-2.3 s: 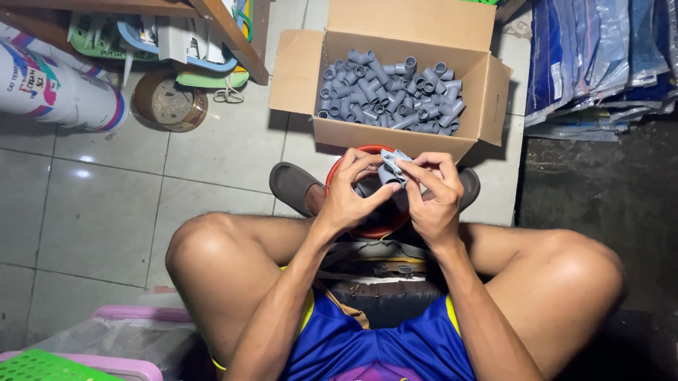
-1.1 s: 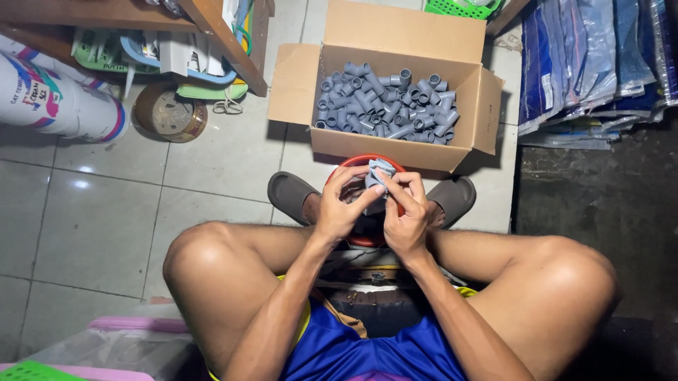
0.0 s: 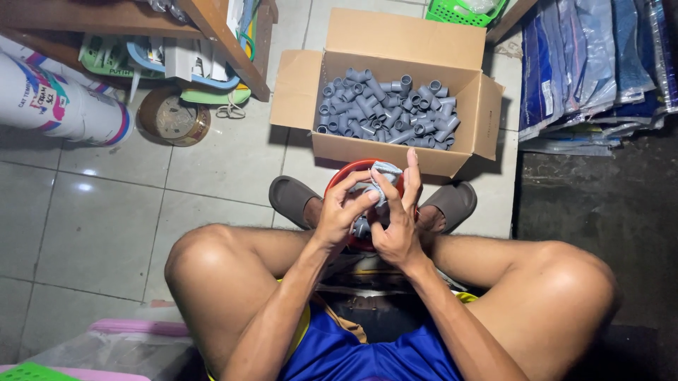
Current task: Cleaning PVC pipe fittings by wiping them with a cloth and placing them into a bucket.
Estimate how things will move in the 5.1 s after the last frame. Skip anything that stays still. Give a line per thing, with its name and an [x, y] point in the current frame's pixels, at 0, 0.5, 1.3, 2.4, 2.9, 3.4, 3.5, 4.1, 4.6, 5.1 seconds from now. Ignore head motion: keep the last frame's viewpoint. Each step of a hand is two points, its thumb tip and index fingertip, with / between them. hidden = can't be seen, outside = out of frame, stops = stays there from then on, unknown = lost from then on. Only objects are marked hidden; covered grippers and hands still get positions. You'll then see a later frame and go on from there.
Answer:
gray PVC tee fitting: [378, 188] [384, 196] [381, 187] [384, 179] [380, 173] [394, 191] [396, 191] [392, 193] [391, 187] [391, 186]
left hand: [377, 195]/[378, 175] [388, 209]/[381, 185] [389, 203]/[379, 175] [392, 200]/[380, 166] [388, 193]/[378, 163] [398, 213]/[391, 179] [398, 213]/[393, 181] [391, 211]/[382, 189] stops
right hand: [369, 205]/[371, 170] [369, 203]/[368, 177] [385, 197]/[392, 155] [411, 200]/[406, 162] [416, 190]/[397, 162] [414, 186]/[408, 164] [413, 189]/[404, 163] [412, 186]/[399, 157] [421, 203]/[420, 161] [413, 205]/[412, 167]

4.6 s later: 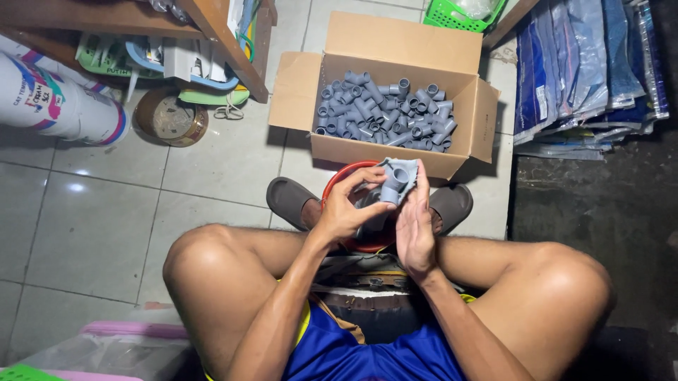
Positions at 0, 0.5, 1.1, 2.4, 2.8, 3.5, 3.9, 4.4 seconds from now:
gray PVC tee fitting: [393, 186] [393, 186] [381, 172] [390, 182] [388, 181] [380, 178] [380, 179] [389, 187]
light gray cloth: [403, 173] [401, 172] [390, 185] [399, 170] [396, 169] [388, 197] [387, 200] [381, 173]
left hand: [395, 207]/[385, 181] [393, 207]/[384, 184] [388, 190]/[371, 173] [399, 206]/[378, 169] [399, 206]/[369, 177] [389, 202]/[377, 154] [389, 200]/[379, 158] [393, 210]/[388, 169]
right hand: [424, 201]/[421, 160] [416, 203]/[414, 167] [403, 210]/[395, 181] [428, 185]/[406, 164] [414, 190]/[405, 170] [390, 203]/[393, 170] [390, 206]/[394, 174] [393, 195]/[405, 166]

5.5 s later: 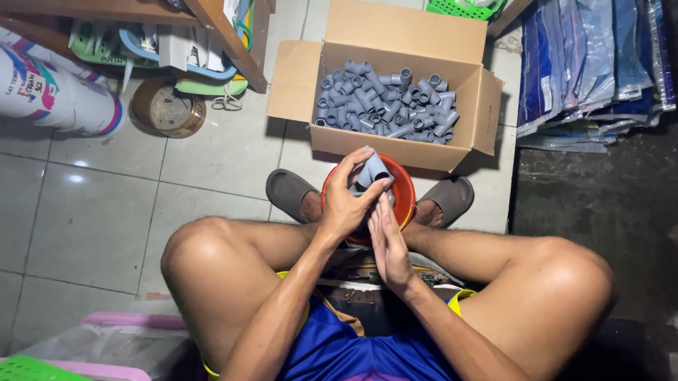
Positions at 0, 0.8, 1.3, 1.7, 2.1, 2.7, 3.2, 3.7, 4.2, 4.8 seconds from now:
gray PVC tee fitting: [374, 170] [381, 171] [383, 173] [362, 160] [372, 164] [389, 187] [397, 195] [393, 196] [389, 195] [395, 202]
light gray cloth: [386, 198] [395, 184] [399, 183] [388, 166] [396, 155] [398, 160] [404, 173] [427, 173] [415, 180] [412, 182]
left hand: [388, 183]/[373, 153] [381, 179]/[385, 152] [380, 189]/[376, 169] [368, 180]/[362, 158] [376, 181]/[370, 154] [378, 197]/[393, 176] [384, 201]/[394, 185] [389, 200]/[384, 174] [391, 199]/[379, 210] [389, 211]/[385, 193]
right hand: [385, 203]/[382, 179] [387, 195]/[392, 172] [396, 181]/[396, 171] [371, 201]/[366, 196] [390, 190]/[391, 191] [403, 173]/[395, 196] [403, 165]/[389, 183] [403, 184]/[419, 198] [402, 182]/[404, 201] [411, 183]/[406, 210]

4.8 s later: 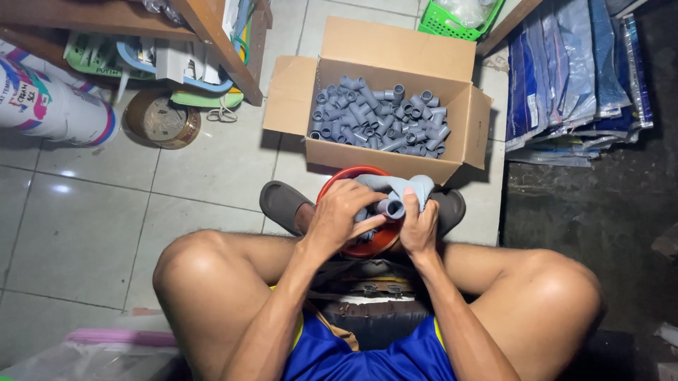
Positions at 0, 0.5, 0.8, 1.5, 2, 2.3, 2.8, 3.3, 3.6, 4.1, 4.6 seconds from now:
gray PVC tee fitting: [391, 208] [392, 201] [389, 200] [394, 200] [387, 200] [411, 186] [402, 195] [394, 196] [383, 210] [395, 203] [388, 211]
light gray cloth: [408, 188] [417, 181] [412, 183] [417, 183] [416, 183] [392, 176] [384, 184] [410, 179] [408, 186] [417, 181] [411, 189]
left hand: [386, 218]/[382, 199] [375, 203]/[387, 179] [391, 216]/[382, 217] [406, 236]/[395, 169] [378, 192]/[374, 194] [115, 263]/[104, 216] [235, 232]/[247, 229] [207, 246]/[212, 205] [377, 235]/[371, 169] [395, 235]/[386, 176] [385, 232]/[388, 175]
right hand: [407, 190]/[402, 216] [408, 184]/[408, 206] [393, 188]/[403, 201] [408, 179]/[401, 206] [402, 179]/[404, 206] [439, 174]/[425, 172] [428, 185]/[411, 182] [418, 181]/[403, 188] [393, 190]/[399, 221] [412, 180]/[399, 200] [403, 186]/[399, 218]

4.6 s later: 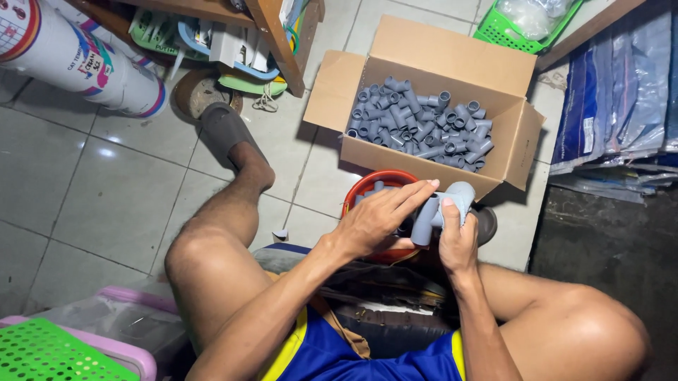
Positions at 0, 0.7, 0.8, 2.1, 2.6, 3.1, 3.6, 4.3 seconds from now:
gray PVC tee fitting: [426, 221] [414, 218] [415, 221] [427, 211] [432, 218] [430, 208] [432, 213] [379, 169]
light gray cloth: [453, 202] [447, 202] [447, 202] [459, 199] [452, 197] [466, 198] [461, 200] [434, 201]
left hand: [420, 242]/[434, 184] [420, 212]/[403, 234] [421, 222]/[404, 230] [432, 236]/[430, 175] [423, 213]/[438, 200] [421, 228]/[424, 195] [427, 226]/[436, 205] [386, 189]/[383, 162]
right hand: [446, 197]/[435, 229] [418, 208]/[431, 232] [426, 206]/[430, 233] [447, 202]/[446, 226] [449, 196]/[432, 223] [448, 193]/[438, 219] [447, 194]/[436, 224] [436, 217]/[452, 227]

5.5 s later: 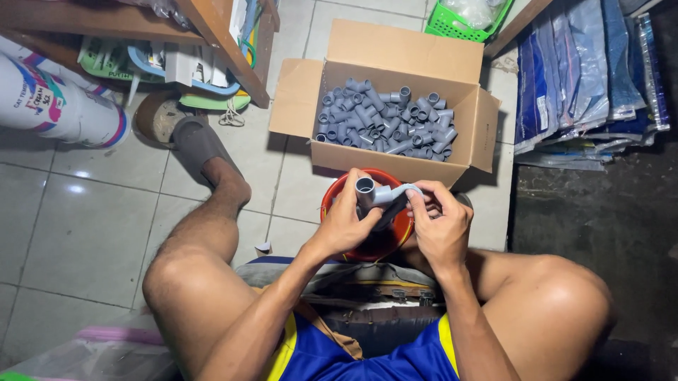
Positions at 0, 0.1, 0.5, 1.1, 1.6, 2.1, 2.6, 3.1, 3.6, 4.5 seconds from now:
gray PVC tee fitting: [369, 194] [369, 193] [368, 190] [361, 190] [362, 192] [357, 191] [375, 215] [367, 202] [378, 186] [377, 185]
light gray cloth: [398, 198] [400, 196] [392, 178] [380, 189] [376, 206] [374, 199] [383, 231] [376, 220] [379, 216] [384, 206]
left hand: [378, 210]/[372, 187] [378, 210]/[371, 186] [380, 207]/[371, 185] [379, 209]/[368, 185] [384, 200]/[368, 188] [381, 199]/[368, 185] [361, 223]/[385, 200] [358, 207]/[375, 185] [371, 204]/[376, 178] [364, 201]/[372, 179]
right hand: [412, 191]/[410, 189] [418, 192]/[412, 184] [403, 199]/[405, 182] [380, 212]/[379, 201] [382, 206]/[375, 204] [365, 222]/[367, 202] [380, 228]/[374, 220] [377, 218]/[373, 204] [388, 209]/[384, 196] [393, 199]/[388, 187]

